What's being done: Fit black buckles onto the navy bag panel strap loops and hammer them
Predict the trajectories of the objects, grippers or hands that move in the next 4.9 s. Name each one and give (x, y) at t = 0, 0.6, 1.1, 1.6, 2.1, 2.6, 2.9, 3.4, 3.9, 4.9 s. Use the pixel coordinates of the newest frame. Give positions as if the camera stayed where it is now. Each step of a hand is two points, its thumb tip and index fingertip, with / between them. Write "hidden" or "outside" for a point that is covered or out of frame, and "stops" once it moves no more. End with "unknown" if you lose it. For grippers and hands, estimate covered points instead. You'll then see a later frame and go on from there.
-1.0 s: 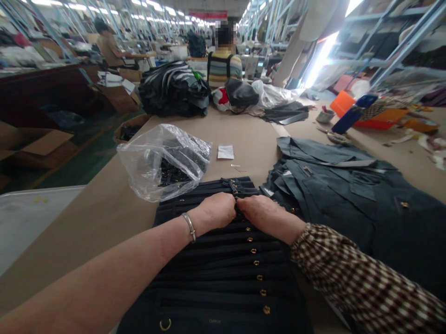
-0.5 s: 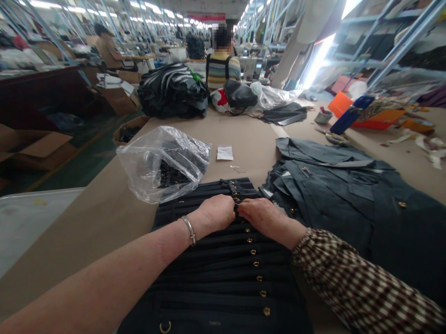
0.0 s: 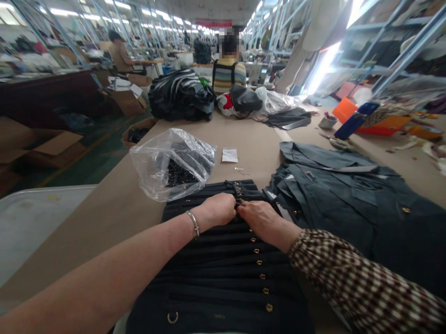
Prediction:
small black buckle tab: hidden hidden (232, 215) (236, 208) (245, 203) (247, 214) (247, 215) (247, 216) (244, 213) hidden
left hand: (235, 213)/(232, 215) (235, 191)/(238, 205) unknown
right hand: (241, 215)/(240, 217) (227, 225)/(226, 216) (235, 217)/(229, 217) (243, 206)/(245, 208) (247, 215)/(235, 200) (249, 218)/(250, 220) (253, 220)/(248, 220) (254, 220)/(249, 222) (253, 217)/(249, 220) (252, 224)/(252, 223)

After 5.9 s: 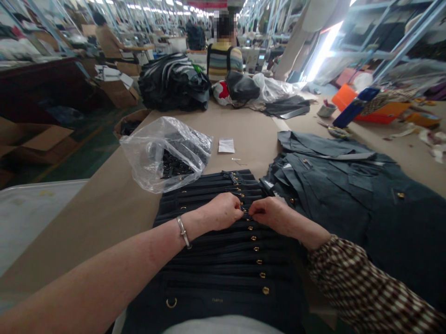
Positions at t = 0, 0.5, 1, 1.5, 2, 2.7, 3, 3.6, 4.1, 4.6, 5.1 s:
bunch of small black buckles: hidden hidden (223, 222) (220, 232) hidden hidden hidden (218, 221) (225, 230) hidden hidden
small black buckle tab: hidden hidden hidden (245, 209) (251, 223) (248, 221) (248, 221) hidden hidden hidden hidden
left hand: (239, 213)/(238, 219) (236, 213)/(236, 218) (241, 186)/(242, 201) (245, 195)/(242, 211) (248, 223)/(244, 231) (244, 220)/(241, 230) (245, 220)/(242, 229) (238, 195)/(237, 204) (235, 192)/(237, 201) (254, 222)/(249, 231) (250, 235)/(244, 244)
right hand: (257, 216)/(249, 219) (254, 215)/(251, 219) (227, 225)/(227, 219) (245, 207)/(249, 211) (257, 226)/(252, 228) (258, 225)/(251, 228) (258, 226)/(254, 231) (246, 229)/(243, 233) (228, 237)/(222, 232) (255, 228)/(258, 228) (260, 234)/(257, 238)

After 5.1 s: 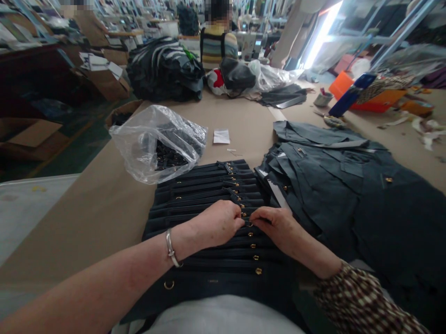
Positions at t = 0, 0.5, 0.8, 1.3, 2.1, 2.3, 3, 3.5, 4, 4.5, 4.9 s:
bunch of small black buckles: hidden hidden hidden (220, 221) hidden hidden hidden hidden hidden (226, 240) hidden
small black buckle tab: hidden hidden hidden (237, 219) (253, 218) (257, 223) (251, 231) (247, 224) hidden hidden hidden
small black buckle tab: hidden hidden hidden hidden hidden hidden hidden hidden hidden (232, 228) (262, 226)
left hand: (244, 221)/(238, 230) (244, 220)/(237, 228) (244, 221)/(238, 228) (236, 182)/(239, 200) (253, 219)/(248, 229) (257, 223)/(252, 235) (245, 232)/(242, 240) (243, 222)/(238, 230) (231, 181)/(243, 204) (238, 190)/(242, 208) (261, 226)/(251, 233)
right hand: (254, 220)/(250, 224) (255, 221)/(249, 224) (256, 222)/(251, 226) (239, 222)/(233, 215) (256, 214)/(256, 216) (263, 225)/(264, 226) (260, 232)/(254, 237) (257, 227)/(254, 231) (223, 237)/(219, 227) (236, 224)/(235, 224) (263, 231)/(256, 229)

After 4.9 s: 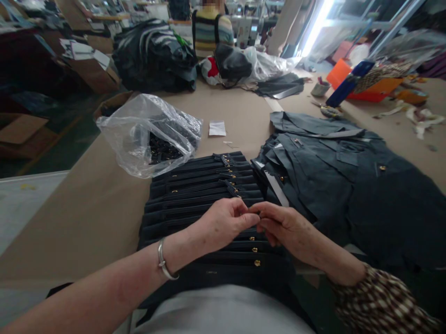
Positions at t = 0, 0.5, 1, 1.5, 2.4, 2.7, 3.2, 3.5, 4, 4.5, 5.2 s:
small black buckle tab: (259, 216) (253, 236) (251, 236) (249, 234) hidden hidden hidden hidden hidden hidden hidden
small black buckle tab: hidden hidden hidden hidden (244, 234) (255, 231) (258, 246) (257, 246) (253, 243) hidden hidden
left hand: (257, 216)/(248, 223) (247, 234)/(242, 245) (246, 235)/(239, 246) (244, 232)/(236, 242) (224, 179)/(237, 196) (257, 231)/(252, 237) (255, 244)/(247, 252) (255, 245)/(248, 252) (250, 243)/(243, 252) (256, 220)/(252, 224) (258, 217)/(259, 228)
right hand: (260, 221)/(252, 220) (262, 236)/(256, 242) (261, 236)/(255, 243) (261, 236)/(257, 241) (236, 233)/(231, 232) (254, 234)/(258, 242) (267, 249)/(259, 254) (270, 252)/(260, 255) (264, 249)/(259, 255) (252, 238)/(246, 240) (250, 232)/(253, 233)

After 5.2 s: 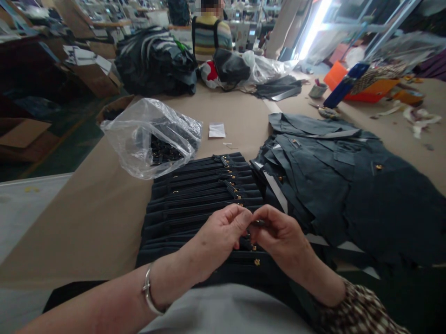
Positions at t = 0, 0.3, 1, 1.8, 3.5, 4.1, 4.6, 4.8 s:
small black buckle tab: (256, 223) (264, 236) (256, 255) hidden hidden hidden hidden hidden
left hand: (256, 214)/(257, 226) (258, 236)/(256, 250) (251, 252)/(245, 261) (238, 249)/(235, 256) (232, 210)/(230, 212) (230, 172)/(223, 159) (229, 181)/(224, 167) (230, 181)/(225, 166)
right hand: (248, 229)/(251, 230) (256, 242)/(262, 240) (267, 261)/(261, 265) (313, 256)/(306, 255) unknown

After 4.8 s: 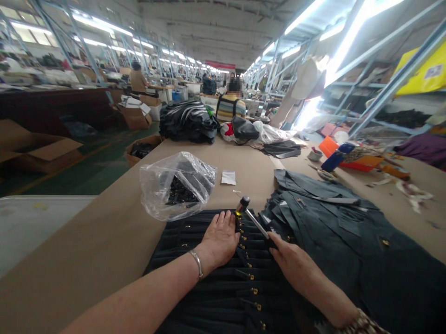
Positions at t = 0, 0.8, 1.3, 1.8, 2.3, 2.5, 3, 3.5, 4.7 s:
small hammer with yellow and black head: (262, 229) (265, 238) (274, 248) (280, 258) (274, 274) (284, 267) (284, 304) (280, 289) (303, 322)
left hand: (239, 233)/(235, 216) (239, 233)/(234, 216) (239, 233)/(234, 216) (238, 233)/(234, 216) (238, 234)/(234, 216) (238, 233)/(235, 215) (257, 310)/(245, 264) (253, 307)/(243, 264) (252, 303)/(243, 262)
right hand: (274, 247)/(266, 234) (280, 264)/(271, 243) (284, 278)/(276, 250) (291, 290)/(283, 261) (291, 303)/(280, 273) (300, 301)/(289, 272) outside/(291, 306) (299, 329)/(286, 292) outside/(307, 325)

